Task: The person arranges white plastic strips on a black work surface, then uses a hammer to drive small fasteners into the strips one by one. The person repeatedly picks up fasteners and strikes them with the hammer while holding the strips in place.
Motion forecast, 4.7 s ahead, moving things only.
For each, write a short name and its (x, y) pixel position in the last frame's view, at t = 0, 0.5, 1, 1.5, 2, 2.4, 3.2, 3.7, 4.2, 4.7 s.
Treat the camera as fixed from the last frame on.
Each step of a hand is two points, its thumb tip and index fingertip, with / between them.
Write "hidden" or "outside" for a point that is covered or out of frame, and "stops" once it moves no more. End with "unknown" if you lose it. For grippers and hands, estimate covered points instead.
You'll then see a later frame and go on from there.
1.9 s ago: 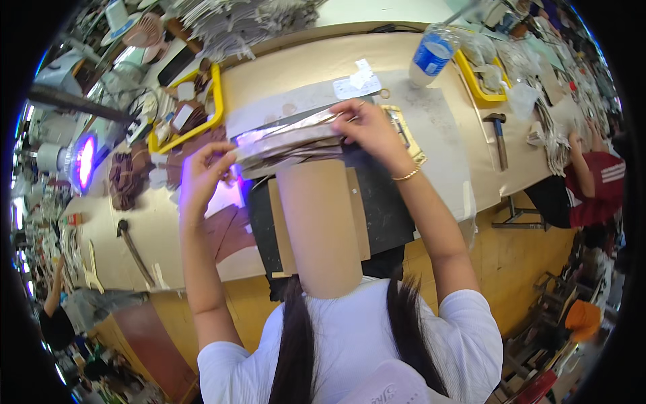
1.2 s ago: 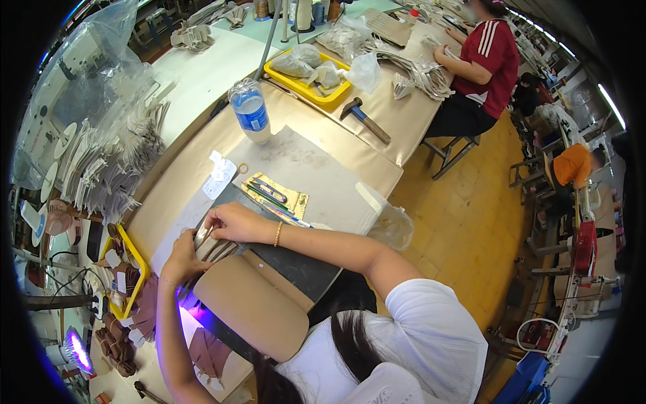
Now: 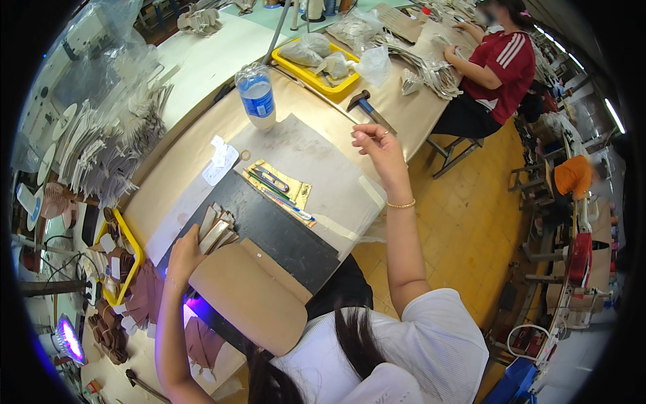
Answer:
bundle of silver and brown strips: (215, 230) (188, 236) (127, 231) (195, 211) (224, 208) (251, 176) (248, 211) (227, 194) (140, 194) (155, 183)
yellow rubber band: (245, 155) (245, 155) (245, 153) (253, 164) (281, 202) (315, 156) (223, 180) (201, 195) (127, 180) (145, 160)
left hand: (215, 251)/(197, 237) (202, 247)/(187, 220) (137, 227)/(122, 208) (189, 183)/(197, 167) (225, 187)/(225, 168) (285, 201)/(249, 142) (271, 231)/(264, 174) (254, 214)/(244, 153) (147, 212)/(126, 129) (137, 162)/(143, 156)
right hand: (358, 133)/(355, 129) (316, 141)/(314, 136) (249, 145)/(257, 144) (214, 177)/(219, 151) (296, 179)/(278, 138) (306, 182)/(302, 109) (293, 222)/(228, 113) (289, 195)/(298, 178) (133, 156)/(133, 159) (225, 159)/(224, 149)

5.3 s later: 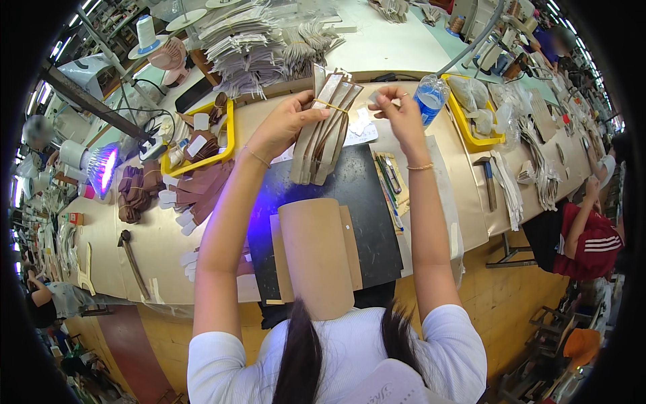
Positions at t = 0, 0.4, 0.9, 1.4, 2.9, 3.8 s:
bundle of silver and brown strips: (323, 126) (328, 131) (326, 135) (334, 139) hidden hidden
small white paper label: (372, 103) (354, 97) (349, 105) (350, 111) hidden hidden
cardboard tube on a flat base: (316, 257) (316, 257) (316, 257) (316, 257) (322, 255) (275, 121)
left hand: (328, 110)/(330, 97) (338, 112)/(342, 101) (338, 115)/(343, 103) (344, 120)/(348, 113) (332, 203)/(318, 187) (272, 66)/(266, 76)
right hand: (373, 99)/(372, 96) (362, 94)/(363, 88) (356, 102)/(355, 96) (359, 112)/(353, 100) (467, 8)/(481, 16) (488, 165)/(484, 157)

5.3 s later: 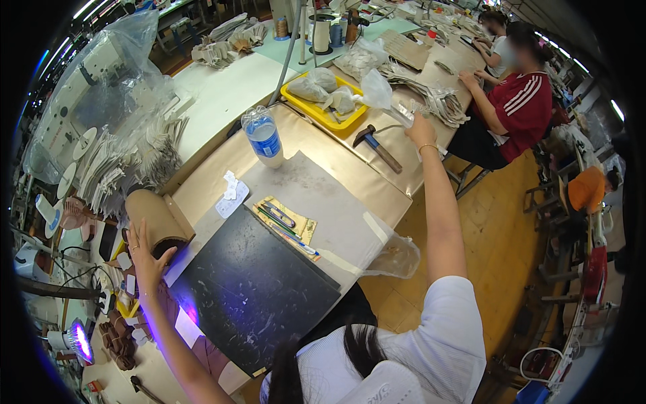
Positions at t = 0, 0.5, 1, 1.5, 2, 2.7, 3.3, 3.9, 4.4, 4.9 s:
bunch of white strips: (414, 123) (309, 159) (206, 296) (220, 318) (206, 328) (183, 360) (164, 357) (173, 340) (170, 345) (174, 338)
shiny white strip: hidden hidden hidden hidden hidden (187, 357) (175, 302) (159, 300) stops
left hand: (167, 249)/(142, 220) (258, 273)/(256, 239) (217, 281)/(221, 261) (230, 315)/(244, 302) (239, 321)/(249, 309) (215, 339)/(225, 330) (159, 351)/(166, 334) (197, 332)/(201, 318) (211, 335)/(201, 323) (214, 330)/(205, 320)
right hand: (408, 132)/(415, 119) (332, 137)/(343, 100) (231, 319)/(227, 282) (235, 282)/(224, 281) (235, 276)/(214, 274) (221, 294)/(208, 280) (215, 251)/(214, 247) (189, 265)/(186, 258) (186, 285)/(187, 277) (209, 282)/(196, 281)

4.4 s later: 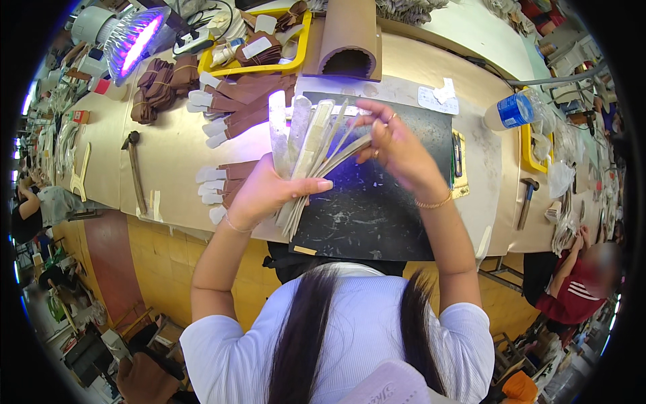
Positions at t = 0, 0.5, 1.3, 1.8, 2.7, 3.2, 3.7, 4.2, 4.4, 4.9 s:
bunch of white strips: (305, 162) (323, 162) (312, 146) (227, 124) (319, 97) (323, 177) (320, 158) (288, 160) (315, 181) (340, 191)
shiny white strip: hidden hidden hidden hidden (327, 132) (330, 129) (322, 116) stops
shiny white strip: hidden hidden (369, 167) (469, 145) (434, 132) (426, 131) (429, 130) (435, 130) stops
shiny white strip: hidden hidden (387, 183) (479, 142) (432, 151) (436, 145) stops
shiny white strip: hidden hidden (361, 173) (468, 148) (432, 129) (432, 131) (431, 132) (437, 156) (428, 160) (438, 158)
left hand: (327, 185)/(319, 160) (336, 183)/(328, 162) (362, 171)/(348, 153) (276, 168)/(262, 128) (325, 125)/(324, 105) (310, 179)/(327, 164) (305, 160)/(323, 142) (307, 155)/(313, 158) (323, 159)/(339, 166) (360, 186)/(362, 187)
right hand: (372, 119)/(356, 107) (408, 148)/(377, 125) (381, 179)/(372, 171) (476, 144)/(471, 141) (430, 149)/(432, 145) (432, 138)/(435, 130) (443, 133)/(443, 131) (448, 152)/(447, 148) (426, 159)/(430, 157) (391, 176)/(387, 155)

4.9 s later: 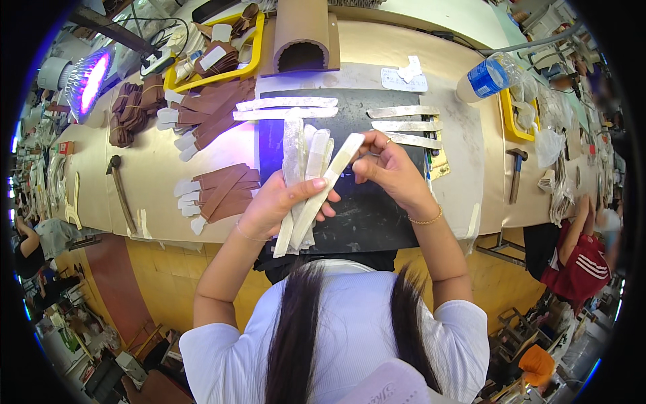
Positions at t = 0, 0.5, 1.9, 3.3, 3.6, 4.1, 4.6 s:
bunch of white strips: (305, 187) (230, 197) (277, 195) (269, 211) (274, 210) (289, 202) (248, 175)
shiny white strip: (331, 177) (287, 141) (290, 122) stops
shiny white strip: hidden hidden (324, 187) (289, 132) stops
shiny white strip: hidden hidden hidden hidden hidden (327, 190) (284, 182)
shiny white strip: hidden hidden hidden (272, 201) (281, 198) (403, 198) (385, 164)
left hand: (323, 180)/(329, 180) (215, 161)/(237, 153) (286, 186)/(301, 179) (287, 210)/(294, 191) (294, 205)/(299, 188) (310, 210)/(308, 188) (260, 193)/(257, 180)
right hand: (355, 164)/(351, 143) (338, 142)/(338, 144) (341, 165)/(351, 167) (292, 140)/(298, 136) (312, 136)/(306, 128) (405, 151)/(398, 131) (376, 161)/(379, 150)

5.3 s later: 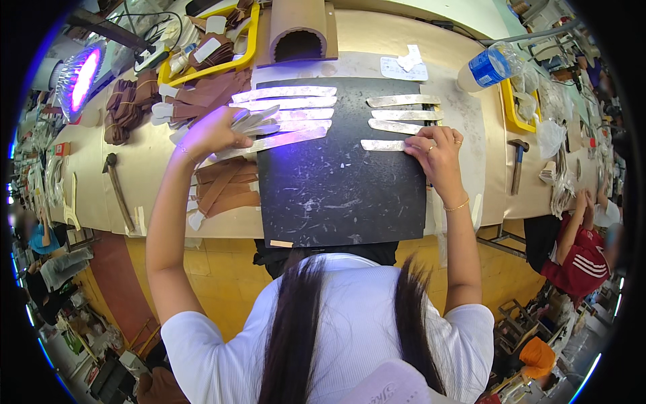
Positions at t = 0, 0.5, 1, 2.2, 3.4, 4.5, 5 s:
bunch of white strips: (242, 124) (245, 117) (211, 134) (257, 180) (296, 201) (286, 204) (303, 203)
shiny white strip: hidden hidden hidden (480, 195) (397, 148) stops
shiny white strip: hidden hidden hidden hidden (319, 188) (380, 167) (388, 157)
left hand: (249, 147)/(247, 125) (250, 136)/(250, 113) (238, 129)/(235, 126) (262, 156)/(271, 157) (320, 207)/(318, 189) (293, 215)/(292, 195) (313, 213)/(311, 191)
right hand: (409, 150)/(411, 143) (408, 141)/(410, 138) (374, 143)/(374, 134) (497, 204)/(504, 207) (341, 150)/(345, 144) (367, 181)/(377, 167) (392, 166)/(399, 160)

